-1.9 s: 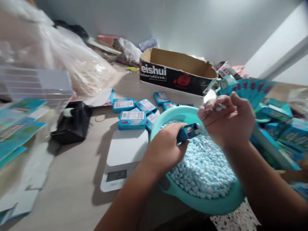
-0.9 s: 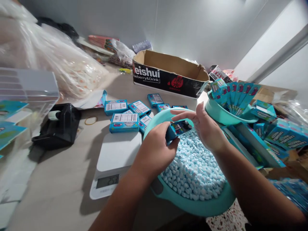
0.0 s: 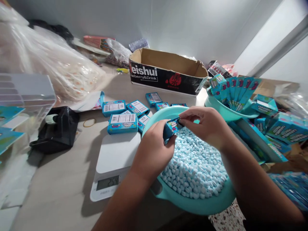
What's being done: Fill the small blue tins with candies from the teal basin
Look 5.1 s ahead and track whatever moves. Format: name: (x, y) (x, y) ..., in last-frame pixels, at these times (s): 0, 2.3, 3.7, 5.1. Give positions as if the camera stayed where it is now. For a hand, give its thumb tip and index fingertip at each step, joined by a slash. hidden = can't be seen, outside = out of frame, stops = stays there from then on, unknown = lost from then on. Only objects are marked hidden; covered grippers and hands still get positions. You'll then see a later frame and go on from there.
small blue candy tin: (173, 127) hidden (118, 146) (112, 148)
blue cardboard display tray: (260, 141) (147, 167) (65, 176) (65, 176)

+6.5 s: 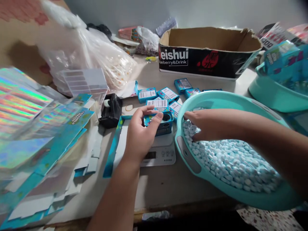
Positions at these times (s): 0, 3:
left hand: (162, 113)/(155, 107) (163, 133)/(161, 105)

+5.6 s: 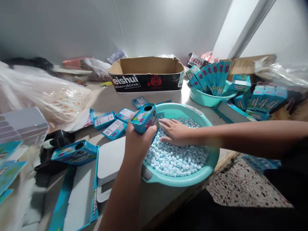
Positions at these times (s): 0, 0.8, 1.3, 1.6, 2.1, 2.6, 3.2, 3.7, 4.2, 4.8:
small blue candy tin: (145, 118) (150, 121) (159, 122) (148, 119) (152, 125) (158, 126) (157, 128) (158, 128) (152, 127) (150, 123)
handful of pale blue candies: hidden hidden hidden (165, 130) (176, 102) (169, 102) (165, 105) (158, 106) hidden hidden
left hand: (154, 127)/(149, 118) (155, 127)/(155, 114) (162, 131)/(157, 112) (157, 127)/(151, 112) (155, 133)/(153, 116) (157, 136)/(157, 116) (156, 137)/(158, 117) (156, 137)/(157, 118) (154, 133)/(156, 125) (152, 131)/(153, 119)
right hand: (158, 142)/(155, 126) (161, 128)/(157, 138) unknown

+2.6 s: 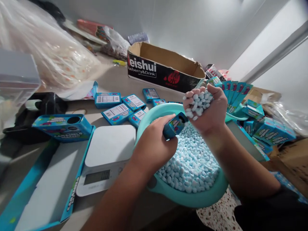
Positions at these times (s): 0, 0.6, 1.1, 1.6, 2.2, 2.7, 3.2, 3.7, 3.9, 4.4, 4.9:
small blue candy tin: (175, 126) (174, 127) (175, 128) (170, 125) (170, 120) (165, 119) (166, 120) (172, 126) (175, 128) stops
handful of pale blue candies: (200, 104) (196, 106) (188, 104) hidden hidden hidden hidden hidden hidden hidden hidden
handful of pale blue candies: hidden hidden hidden hidden hidden hidden (176, 139) (207, 103) (196, 106) (191, 109) (190, 111)
left hand: (171, 136)/(177, 115) (171, 137)/(178, 116) (171, 137)/(177, 117) (170, 132)/(174, 124) (170, 129)/(175, 117) (168, 127)/(169, 112) (170, 127)/(170, 111) (172, 134)/(176, 115) (173, 137)/(181, 117) stops
right hand: (208, 86)/(203, 93) (206, 87)/(199, 94) (208, 85)/(202, 97) (169, 116)/(164, 99) (171, 110)/(167, 107) (171, 163)/(167, 140) (170, 153)/(171, 144) (188, 107)/(195, 103) (194, 85)/(198, 91) (192, 90)/(197, 96) (191, 93)/(193, 100)

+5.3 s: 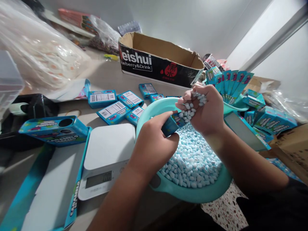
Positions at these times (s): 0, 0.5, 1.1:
handful of pale blue candies: (193, 106) (189, 111) (187, 111)
right hand: (196, 85)/(196, 92) (194, 77)/(190, 91) (207, 71)/(189, 93)

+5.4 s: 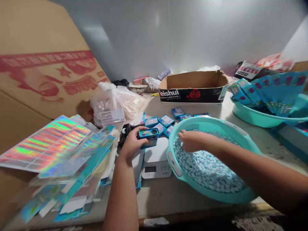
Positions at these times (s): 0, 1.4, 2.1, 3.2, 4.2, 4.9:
small blue candy tin: (149, 137) (148, 143) (153, 141) (153, 147) stops
left hand: (149, 140)/(148, 129) (135, 132)/(136, 130) (156, 143)/(155, 132) (158, 147)/(158, 139) (157, 147)/(157, 137) (156, 148)/(155, 137)
right hand: (186, 143)/(182, 141) (181, 138)/(180, 138) (163, 133)/(163, 131) (157, 144)/(157, 144) (158, 142)/(153, 138) (158, 140)/(155, 135)

